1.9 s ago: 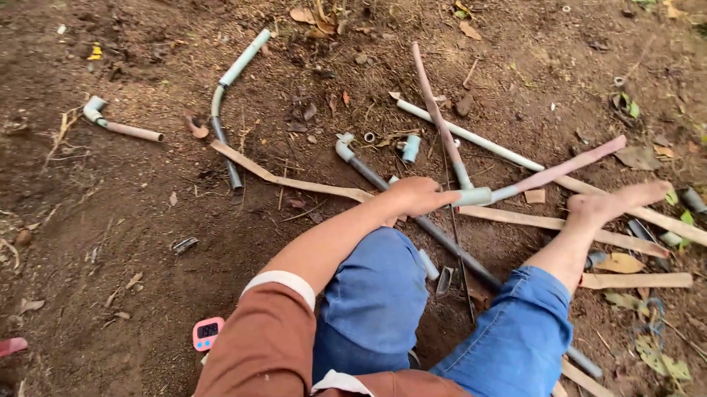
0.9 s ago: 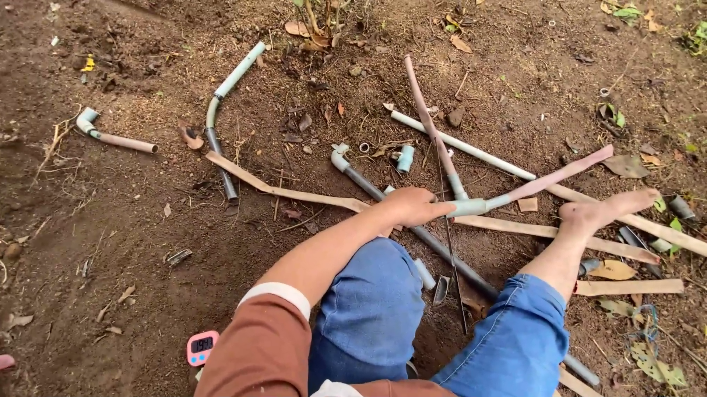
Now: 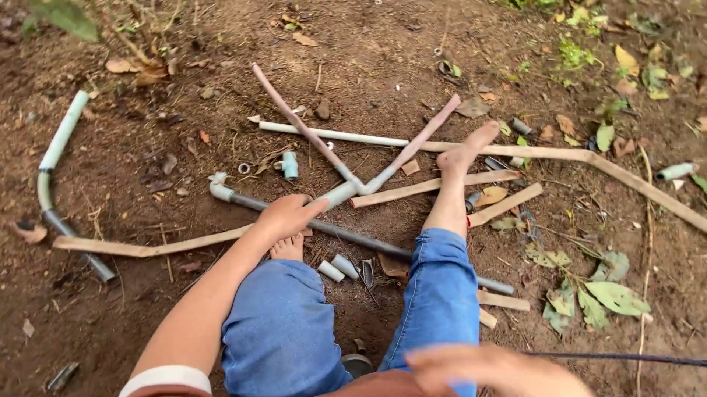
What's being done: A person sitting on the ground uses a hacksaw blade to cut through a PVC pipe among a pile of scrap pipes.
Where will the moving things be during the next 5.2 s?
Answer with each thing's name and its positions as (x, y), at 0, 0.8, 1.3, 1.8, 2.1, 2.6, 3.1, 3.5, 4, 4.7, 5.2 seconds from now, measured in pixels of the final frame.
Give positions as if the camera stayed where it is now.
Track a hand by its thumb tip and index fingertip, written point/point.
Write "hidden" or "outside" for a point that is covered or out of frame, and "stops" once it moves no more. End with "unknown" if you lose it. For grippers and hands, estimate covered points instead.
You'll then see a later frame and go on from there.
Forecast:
short grey-green PVC pipe: (331, 197) (327, 196) (322, 203) (311, 194) (310, 197) (312, 195) (313, 200) (309, 195) (304, 193) (322, 205) (313, 196)
hacksaw blade: (345, 249) (330, 223) (324, 225) (317, 215) (319, 228) (327, 241) (315, 221) (317, 225) (307, 219) (304, 193) (307, 207)
left hand: (331, 208)/(310, 209) (325, 203)/(309, 203) (311, 232)/(309, 208) (293, 218)/(291, 206) (289, 220)/(288, 210) (286, 219)/(287, 215) (290, 225)/(290, 220) (284, 217)/(285, 214) (284, 219)/(282, 209) (297, 226)/(297, 213) (293, 221)/(293, 206)
right hand: (473, 131)/(488, 127) (340, 259)/(336, 249) (351, 259)/(335, 259) (361, 272)/(347, 286) (360, 282)/(351, 300) (369, 296)/(362, 318) (352, 278)/(346, 299) (352, 283)/(349, 302) (349, 276)/(344, 298) (336, 244)/(330, 265) (338, 256)/(331, 274)

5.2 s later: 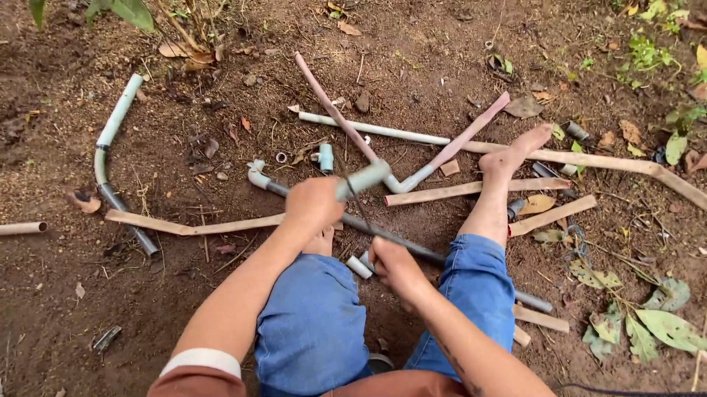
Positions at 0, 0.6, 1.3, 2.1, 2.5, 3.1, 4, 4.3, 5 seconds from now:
short grey-green PVC pipe: (358, 182) (365, 190) (356, 178) (359, 179) (360, 181) (356, 183) (354, 173) (360, 171) (371, 176)
hacksaw blade: (352, 192) (359, 205) (347, 185) (349, 183) (342, 167) (347, 188) (363, 206) (388, 159) (373, 189)
left hand: (336, 205)/(337, 190) (339, 211)/(342, 193) (334, 200)/(333, 188) (331, 203)/(332, 187) (333, 202)/(337, 189) (330, 204)/(332, 189) (333, 194)/(331, 184) (348, 190)/(342, 183) (360, 194)/(352, 190)
right hand: (378, 245)/(369, 262) (385, 254)/(377, 271) (379, 256)/(373, 271) (381, 254)/(374, 274) (378, 240)/(370, 260) (385, 255)/(376, 274) (392, 259)/(383, 277) (412, 257)/(402, 273) (409, 260)/(396, 274)

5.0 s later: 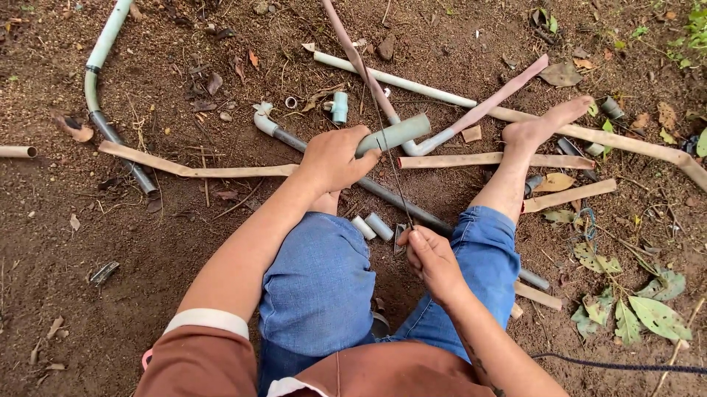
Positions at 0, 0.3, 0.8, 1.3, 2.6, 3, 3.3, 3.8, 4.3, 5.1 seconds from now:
short grey-green PVC pipe: (389, 137) (391, 142) (391, 148) (387, 146) (384, 147) (383, 150) (385, 152) (386, 149) (388, 148) (382, 152)
hacksaw blade: (389, 151) (387, 151) (383, 153) (379, 162) (375, 156) (376, 159) (375, 150) (376, 157) (380, 159) (370, 154)
left hand: (375, 155)/(365, 149) (372, 161)/(366, 147) (370, 167)/(366, 147) (371, 167)/(359, 161) (363, 172)/(356, 160) (360, 173)/(354, 159) (363, 174)/(357, 160) (358, 171)/(355, 168) (364, 169)/(358, 164) (365, 176)/(357, 163)
right hand: (417, 231)/(400, 242) (418, 232)/(401, 244) (415, 232)/(398, 245) (413, 235)/(397, 249) (409, 232)/(393, 248) (416, 239)/(400, 255) (408, 227)/(392, 245) (411, 236)/(395, 255) (413, 236)/(397, 254) (404, 231)/(387, 249)

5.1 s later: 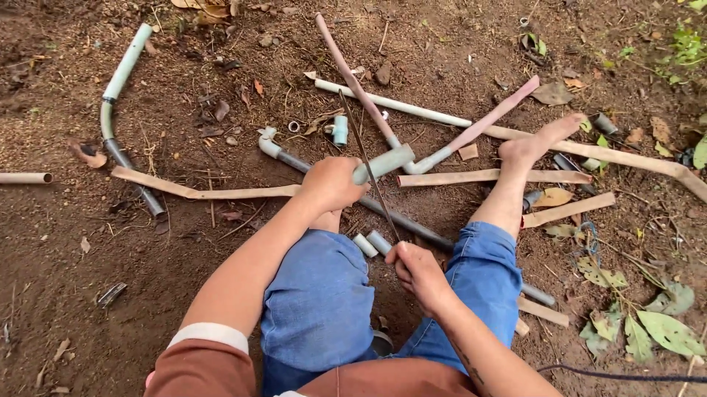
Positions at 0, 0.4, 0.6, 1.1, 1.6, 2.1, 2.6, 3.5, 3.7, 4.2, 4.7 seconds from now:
short grey-green PVC pipe: (379, 167) (378, 164) (383, 177) (382, 174) (382, 176) (380, 174) (379, 172) (409, 170) (411, 153) (424, 147) (396, 152)
hacksaw blade: (368, 169) (365, 160) (362, 150) (361, 146) (361, 147) (357, 143) (363, 151) (389, 129) (400, 146) (400, 140) (400, 177)
left hand: (364, 189)/(356, 177) (364, 185)/(358, 179) (369, 195)/(361, 186) (362, 196)/(357, 183) (359, 192)/(357, 183) (353, 195)/(351, 180) (356, 195)/(352, 180) (376, 183)/(379, 175) (382, 173)/(383, 161) (396, 165)/(400, 159) (366, 174)/(371, 166)
right hand: (403, 243)/(387, 261) (402, 235)/(386, 253) (402, 226)/(386, 244) (396, 221)/(380, 239) (397, 221)/(381, 239) (395, 219)/(378, 236) (396, 227)/(381, 248) (420, 201)/(402, 220) (428, 219)/(423, 245) (442, 214)/(444, 241) (434, 233)/(425, 254)

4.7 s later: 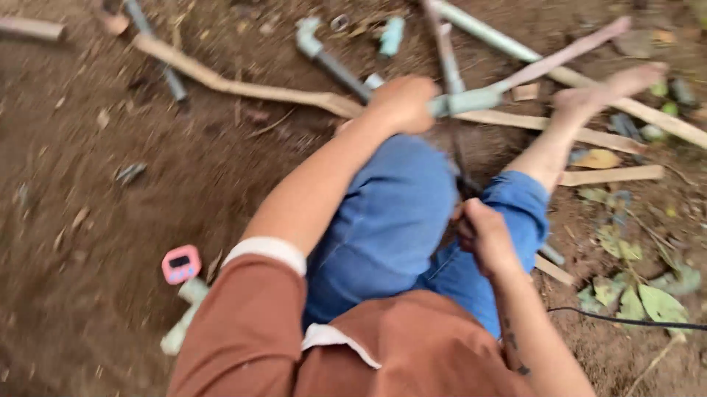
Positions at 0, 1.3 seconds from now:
short grey-green PVC pipe: (460, 103) (483, 95)
hacksaw blade: (455, 132) (468, 90)
left hand: (418, 119)/(425, 112) (452, 116)/(447, 93)
right hand: (474, 201)/(458, 220) (467, 184)/(443, 198)

